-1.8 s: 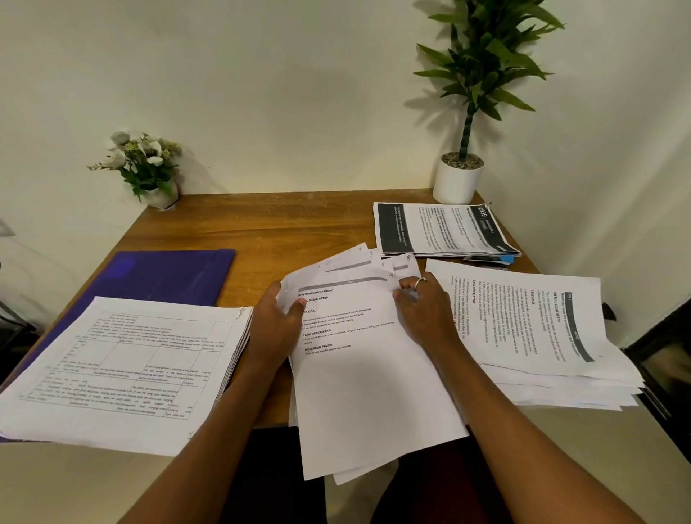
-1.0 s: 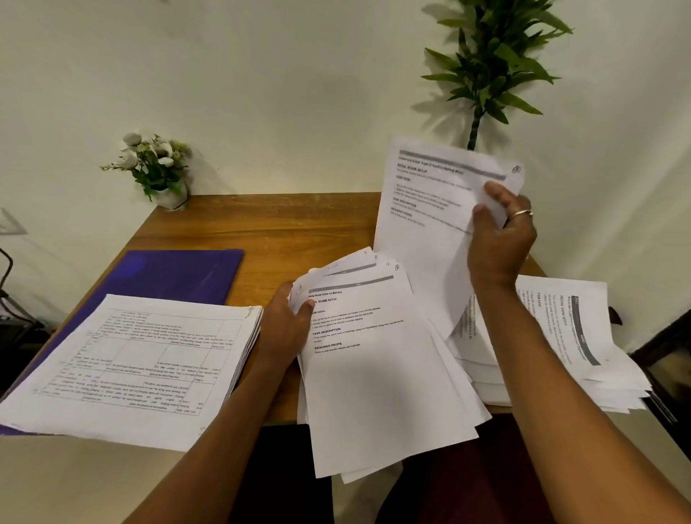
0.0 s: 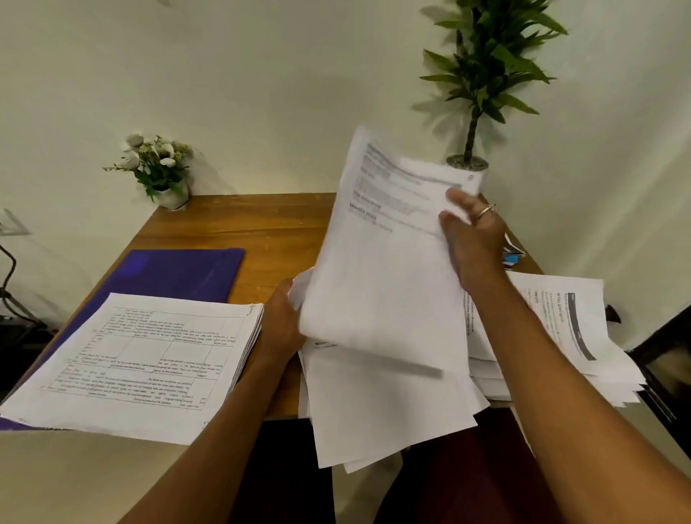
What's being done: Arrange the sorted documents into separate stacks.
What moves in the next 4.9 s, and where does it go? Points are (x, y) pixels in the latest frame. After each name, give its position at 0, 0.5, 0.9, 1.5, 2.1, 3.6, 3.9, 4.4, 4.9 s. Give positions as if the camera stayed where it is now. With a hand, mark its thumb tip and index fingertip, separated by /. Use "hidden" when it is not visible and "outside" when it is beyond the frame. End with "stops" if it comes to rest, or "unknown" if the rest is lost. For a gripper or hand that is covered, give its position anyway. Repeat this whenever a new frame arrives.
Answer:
stack of printed sheets with grey headers: (383, 394) (375, 362) stops
single printed sheet: (394, 259) (386, 376) (386, 376) (387, 377) (388, 373) hidden hidden hidden hidden
single printed sheet: hidden hidden hidden hidden (423, 275) (377, 368) stops
right hand: (443, 214)/(451, 192) (397, 303)/(386, 294) (421, 281)/(415, 269) (404, 283)/(416, 281) (435, 238)/(440, 240) (379, 293)/(393, 273) (380, 289)/(404, 279) (410, 278)/(414, 267) (454, 219)/(453, 221)

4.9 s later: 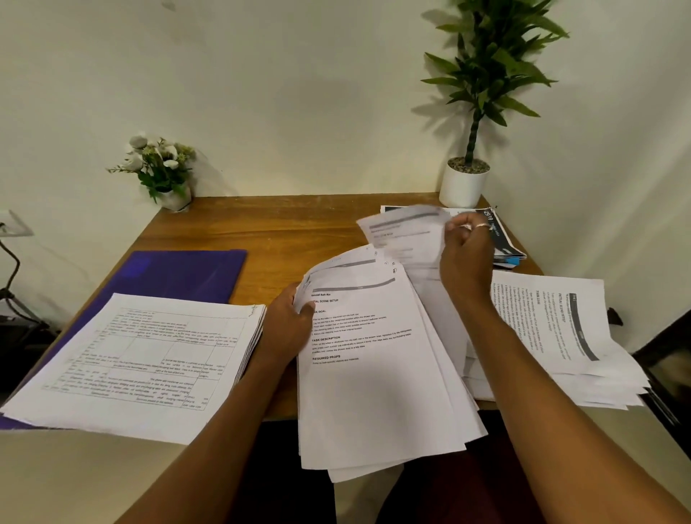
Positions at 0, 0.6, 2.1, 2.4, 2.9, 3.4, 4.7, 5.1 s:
single printed sheet: (423, 265) (391, 230) (371, 354) (376, 376) (377, 375) (375, 373) (377, 374) (377, 380)
single printed sheet: hidden hidden hidden hidden hidden hidden (307, 260) (333, 225)
left hand: (316, 300)/(302, 283) (315, 301)/(305, 287) (304, 301)/(300, 318) (314, 287)/(305, 291) (317, 301)/(301, 291) (314, 299)/(300, 284) (311, 304)/(314, 291) (309, 300)/(303, 290)
right hand: (454, 221)/(454, 223) (433, 168)/(437, 163) (407, 264)/(405, 255) (403, 290)/(403, 282) (402, 296)/(406, 284) (406, 282)/(412, 271) (326, 252)/(327, 248) (378, 169)/(385, 178)

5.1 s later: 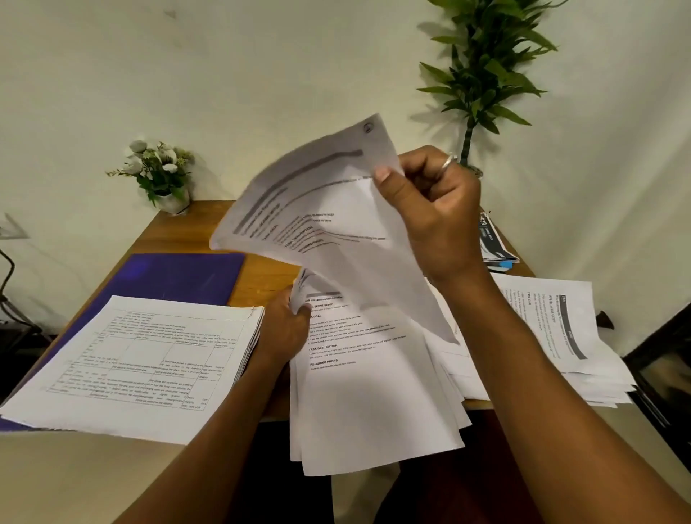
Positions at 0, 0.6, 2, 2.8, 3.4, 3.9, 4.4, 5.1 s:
stack of printed sheets with grey headers: (373, 378) (366, 358) (361, 361) (365, 366) (369, 421) (352, 362) stops
single printed sheet: (335, 227) (366, 363) (362, 368) (365, 369) (369, 421) hidden hidden hidden
single printed sheet: hidden hidden hidden (361, 229) (353, 265) (357, 371) stops
left hand: (308, 302)/(302, 292) (309, 305)/(308, 310) (308, 306)/(299, 296) (307, 302)/(302, 295) (200, 313)/(172, 320) (299, 282)/(302, 291) (308, 306)/(301, 296) (306, 312)/(305, 304)
right hand: (378, 174)/(384, 183) (389, 287)/(390, 291) (406, 281)/(408, 280) (395, 194)/(397, 193) (421, 171)/(423, 170) (386, 297)/(384, 289) (388, 298)/(386, 290) (384, 270)/(411, 244)

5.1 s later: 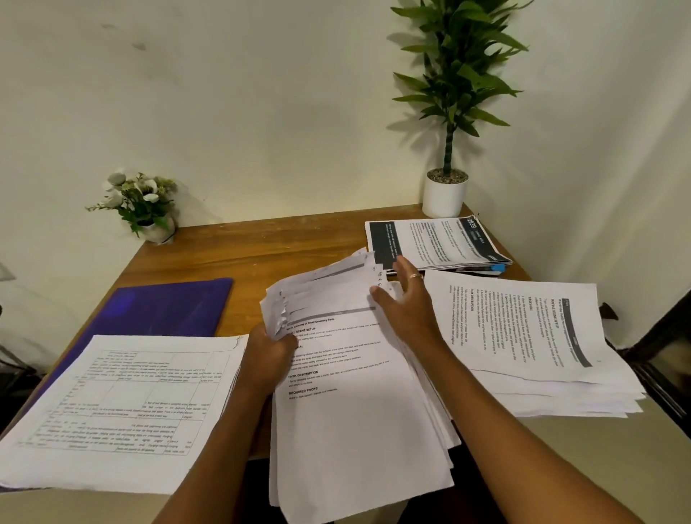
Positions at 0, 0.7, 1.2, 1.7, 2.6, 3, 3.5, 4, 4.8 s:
stack of printed sheets with grey headers: (351, 387) (351, 386) (358, 388) (361, 392) (359, 378) (355, 372) (331, 244) (320, 265) (308, 271)
left hand: (296, 336)/(295, 328) (297, 337)/(296, 327) (305, 329)/(296, 317) (304, 329)/(297, 316) (294, 327)/(284, 316) (302, 306)/(276, 298) (270, 217)/(270, 212) (271, 246)/(268, 238) (276, 295)/(264, 287)
right hand: (373, 286)/(399, 256) (361, 281)/(359, 266) (372, 309)/(387, 290) (381, 298)/(391, 277) (372, 274)/(383, 282) (359, 313)/(371, 273) (376, 206)/(384, 187) (355, 243)/(371, 231) (351, 296)/(367, 281)

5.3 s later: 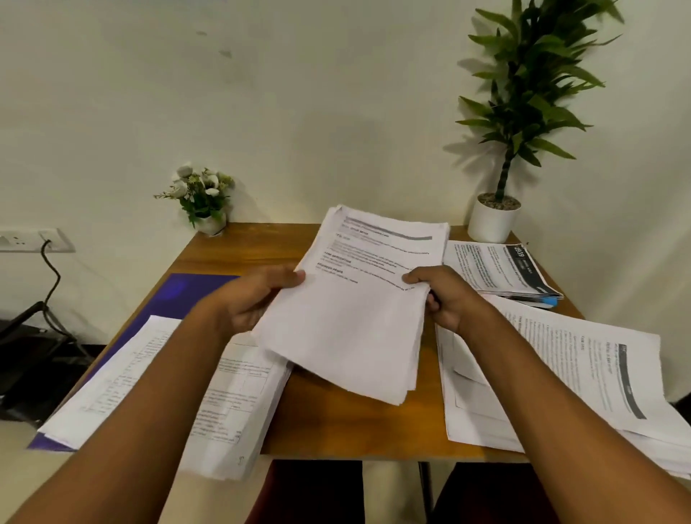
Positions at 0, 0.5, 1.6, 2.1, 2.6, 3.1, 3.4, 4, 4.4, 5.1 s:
stack of printed sheets with grey headers: (360, 299) (216, 212) (223, 267) stops
stack of sheets printed with tables: (200, 394) (200, 394) (197, 378) (188, 400) (186, 409) (367, 272) (365, 310) (358, 293) (354, 293) (367, 310)
left hand: (307, 278)/(320, 280) (237, 278)/(238, 272) (250, 369)/(264, 322) (251, 376)/(262, 333) (255, 361)/(260, 330) (310, 214)/(303, 204) (320, 303)/(323, 296) (312, 317)/(310, 306) (315, 325)/(311, 313) (306, 273)/(300, 279)
right hand: (407, 282)/(405, 275) (308, 270)/(314, 265) (315, 282)/(313, 287) (329, 332)/(326, 338) (329, 349)/(325, 358) (399, 255)/(402, 245) (396, 301)/(400, 290) (384, 330)/(387, 326) (385, 332)/(388, 325) (405, 269)/(403, 265)

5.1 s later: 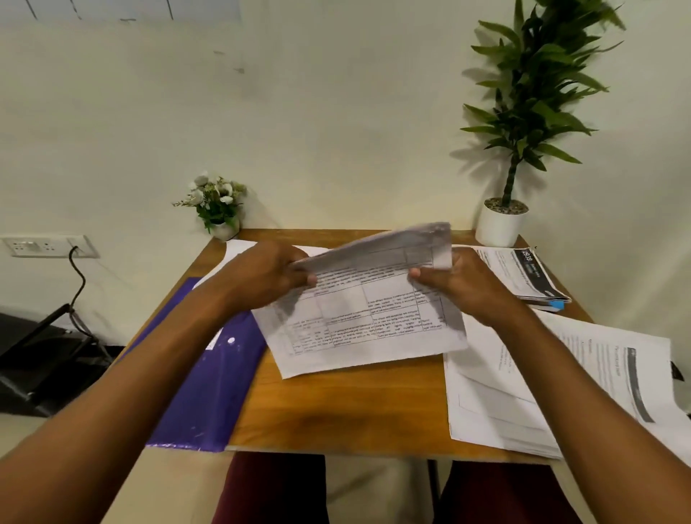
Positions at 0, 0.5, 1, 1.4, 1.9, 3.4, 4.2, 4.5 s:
stack of sheets printed with tables: (365, 305) (353, 296) (354, 304) (349, 297) (351, 304) (369, 257) (374, 270) (371, 296)
left hand: (314, 275)/(308, 281) (286, 278)/(293, 272) (291, 308)/(293, 297) (283, 303)/(286, 289) (288, 316)/(291, 304) (328, 260)/(331, 257) (332, 291)/(326, 289) (334, 288)/(310, 294)
right hand: (409, 272)/(407, 268) (418, 282)/(419, 276) (415, 303)/(420, 294) (411, 295)/(417, 284) (410, 313)/(417, 300) (408, 260)/(409, 252) (413, 283)/(441, 252) (408, 242)/(423, 191)

